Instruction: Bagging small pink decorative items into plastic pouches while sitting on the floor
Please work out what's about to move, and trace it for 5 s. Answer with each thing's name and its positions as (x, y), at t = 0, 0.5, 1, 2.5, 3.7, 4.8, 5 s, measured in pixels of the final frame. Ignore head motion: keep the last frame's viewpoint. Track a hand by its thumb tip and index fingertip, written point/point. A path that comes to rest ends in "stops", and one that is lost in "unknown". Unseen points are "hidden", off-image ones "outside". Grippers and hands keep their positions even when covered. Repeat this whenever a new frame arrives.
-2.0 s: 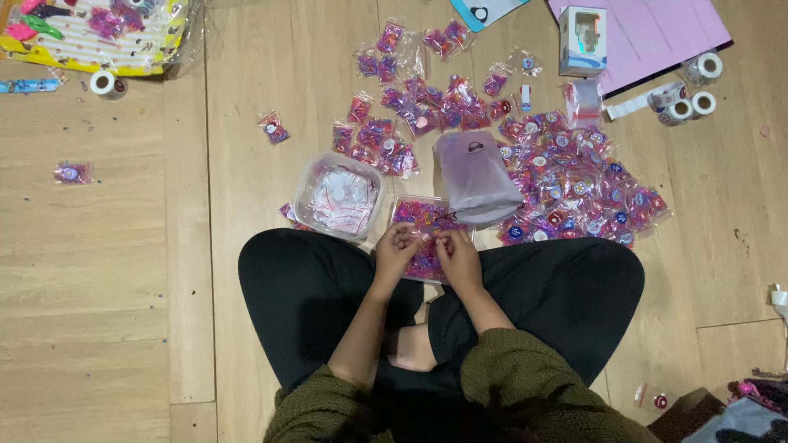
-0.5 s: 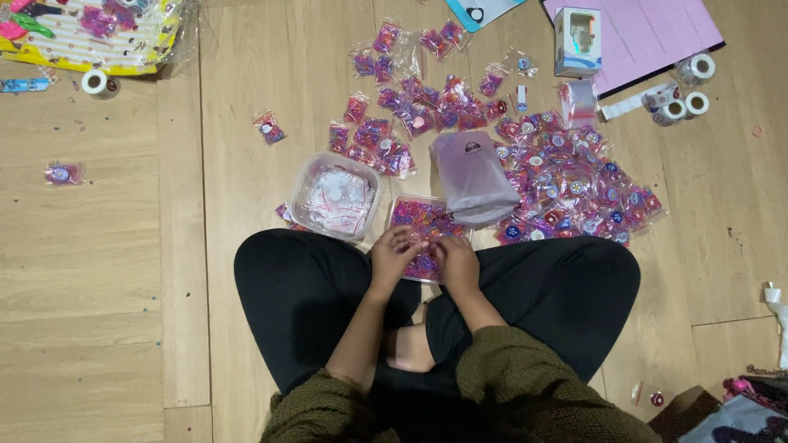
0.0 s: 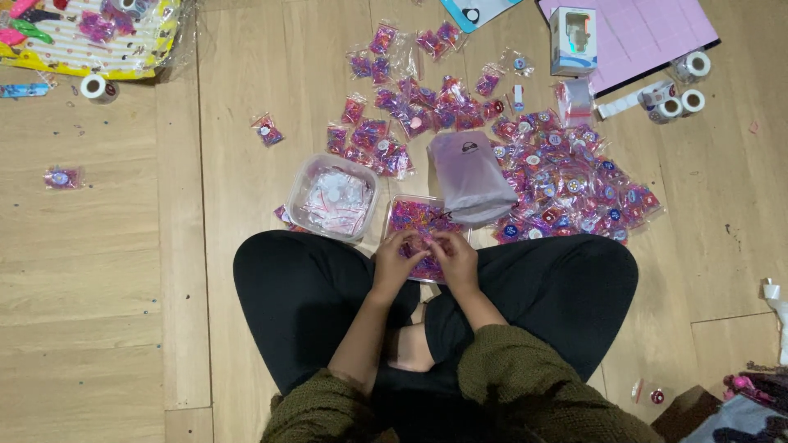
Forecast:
small clear zip pouch with shiny red sticker: (420, 244) (419, 244) (419, 244) (418, 230) stops
left hand: (428, 254)/(417, 232) (427, 255)/(420, 234) (426, 256)/(420, 234) (424, 239)/(417, 214) (422, 236)/(423, 219) (414, 231)/(410, 212) (415, 230)/(409, 212)
right hand: (429, 243)/(433, 235) (432, 245)/(425, 238) (427, 244)/(427, 239) (430, 233)/(430, 229) (428, 232)/(427, 227) (429, 227)/(431, 223) (429, 225)/(431, 220)

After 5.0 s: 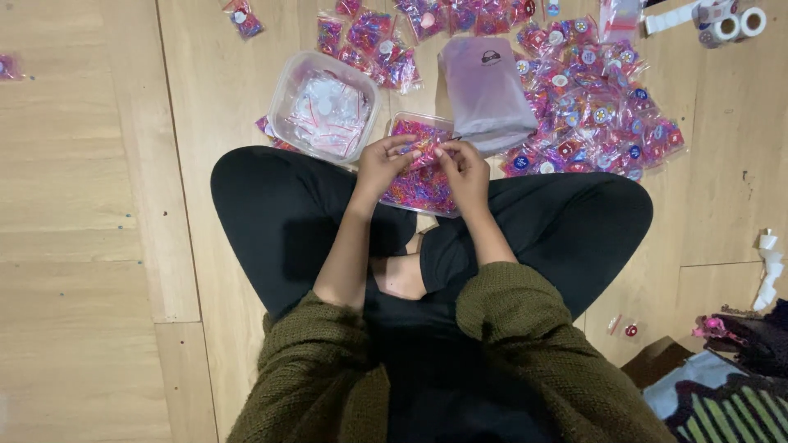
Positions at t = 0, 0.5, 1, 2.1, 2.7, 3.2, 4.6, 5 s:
small clear zip pouch with shiny red sticker: (425, 153) (422, 153) (423, 160) (426, 176) (425, 170) (419, 169) (426, 162) (433, 160)
left hand: (420, 155)/(414, 133) (420, 162)/(412, 133) (418, 165)/(417, 143) (431, 177)/(430, 148) (440, 168)/(416, 139) (439, 170)/(415, 139) (433, 172)/(429, 138) (442, 165)/(428, 134)
right hand: (437, 150)/(439, 145) (434, 152)/(437, 149) (434, 153)/(439, 151) (432, 173)/(432, 165) (459, 161)/(461, 153) (430, 176)/(434, 158) (438, 160)/(437, 146) (454, 161)/(442, 147)

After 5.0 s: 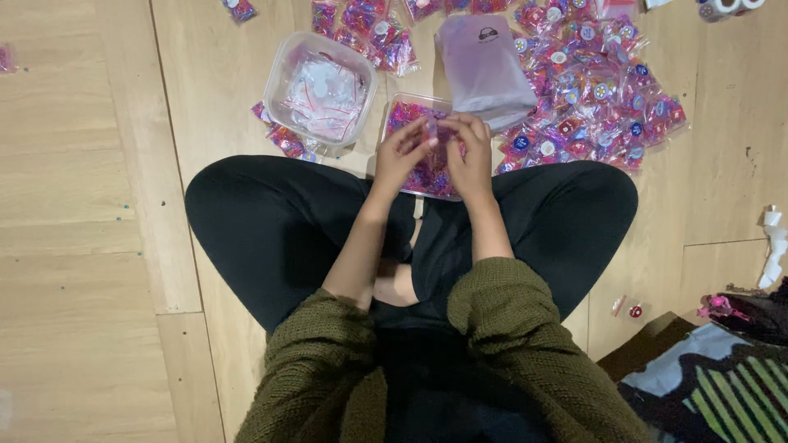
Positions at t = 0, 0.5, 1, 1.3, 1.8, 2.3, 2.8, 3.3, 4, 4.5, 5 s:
small clear zip pouch with shiny red sticker: (431, 139) (425, 153) (428, 152) (430, 152) (431, 155) (482, 141) (571, 117) hidden hidden hidden hidden
left hand: (440, 144)/(425, 113) (422, 131)/(434, 139) (427, 134)/(436, 134) (434, 143)/(431, 133) (432, 144)/(430, 135) (422, 136)/(423, 127) (408, 136)/(412, 129) (283, 101)/(303, 76) (355, 116)/(350, 90) (346, 98)/(347, 98) (358, 101)/(356, 102)
right hand: (452, 140)/(440, 125) (434, 137)/(435, 126) (441, 132)/(444, 130) (439, 137)/(442, 131) (435, 140)/(436, 139) (500, 128)/(503, 130) (573, 109)/(568, 108) (536, 83)/(545, 76) (370, 103)/(370, 96) (367, 113)/(367, 107) (370, 102)/(369, 83)

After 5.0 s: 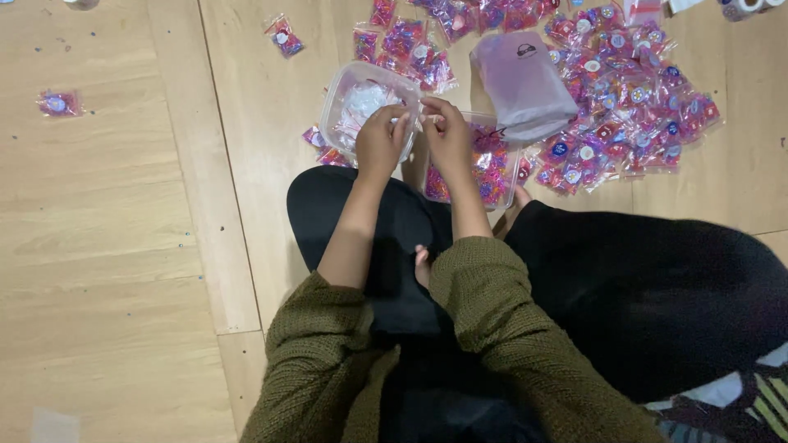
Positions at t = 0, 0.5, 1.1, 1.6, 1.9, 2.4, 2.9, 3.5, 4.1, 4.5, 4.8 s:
small clear zip pouch with pale round sticker: (410, 122) (412, 124) (434, 131) (459, 157) (462, 141) (450, 149) (450, 152) (445, 153) (451, 161) (448, 157) (443, 154)
left hand: (409, 117)/(407, 117) (404, 120)/(403, 118) (428, 129)/(422, 127) (457, 148)/(450, 142) (471, 158)/(462, 122) (454, 157)/(450, 129) (455, 160)/(453, 134) (454, 159)/(453, 137) (463, 167)/(461, 145) (459, 164)/(455, 141) (455, 164)/(454, 141)
right hand: (423, 116)/(423, 99) (419, 120)/(415, 99) (444, 130)/(447, 123) (466, 149)/(463, 140) (465, 127)/(468, 122) (463, 137)/(468, 129) (464, 139)/(467, 133) (446, 130)/(456, 140) (468, 148)/(468, 161) (463, 143)/(459, 156) (460, 142)/(456, 154)

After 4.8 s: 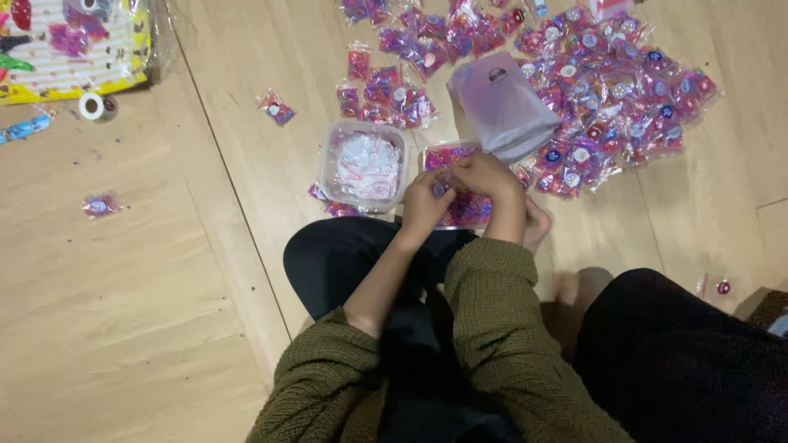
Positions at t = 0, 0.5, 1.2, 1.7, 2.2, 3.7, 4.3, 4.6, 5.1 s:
small clear zip pouch with pale round sticker: (440, 187) (442, 185) (453, 190) (455, 195) (455, 193) (456, 191) (456, 198) (453, 200) (459, 188)
left hand: (454, 192)/(448, 171) (456, 190)/(450, 166) (466, 192)/(457, 170) (471, 200)/(459, 175) (470, 197)/(456, 175) (470, 195)/(459, 173) (471, 200)/(458, 179) (470, 204)/(459, 181) (469, 192)/(457, 171)
right hand: (451, 176)/(451, 185) (451, 171)/(454, 181) (475, 186)/(466, 174) (488, 201)/(486, 190) (472, 187)/(466, 190) (466, 186)/(463, 174) (465, 195)/(460, 191) (460, 194)/(462, 187) (469, 181)/(464, 177)

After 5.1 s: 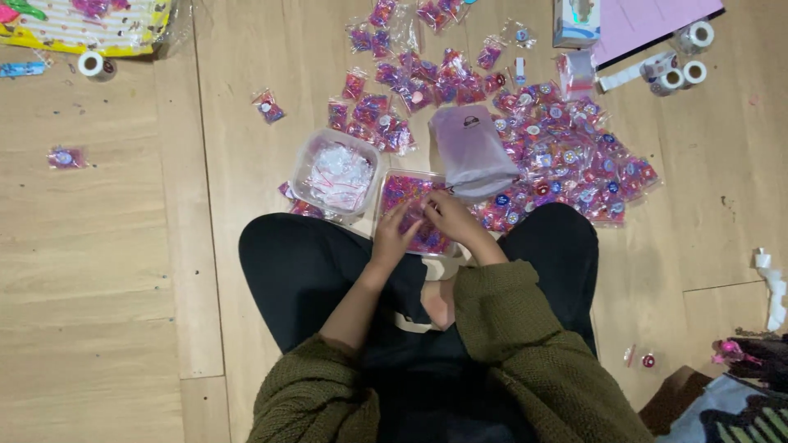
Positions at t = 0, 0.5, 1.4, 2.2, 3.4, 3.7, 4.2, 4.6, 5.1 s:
left hand: (423, 222)/(415, 199) (424, 218)/(410, 198) (420, 219)/(407, 196) (421, 222)/(411, 197) (410, 217)/(412, 208) (407, 213)/(408, 206) (427, 228)/(412, 193) (417, 227)/(413, 196) (418, 222)/(408, 198)
right hand: (423, 209)/(420, 206) (426, 221)/(422, 208) (436, 206)/(436, 202) (425, 213)/(414, 196) (421, 209)/(422, 201) (418, 213)/(422, 207) (409, 214)/(421, 202) (405, 220)/(411, 206) (423, 206)/(420, 199)

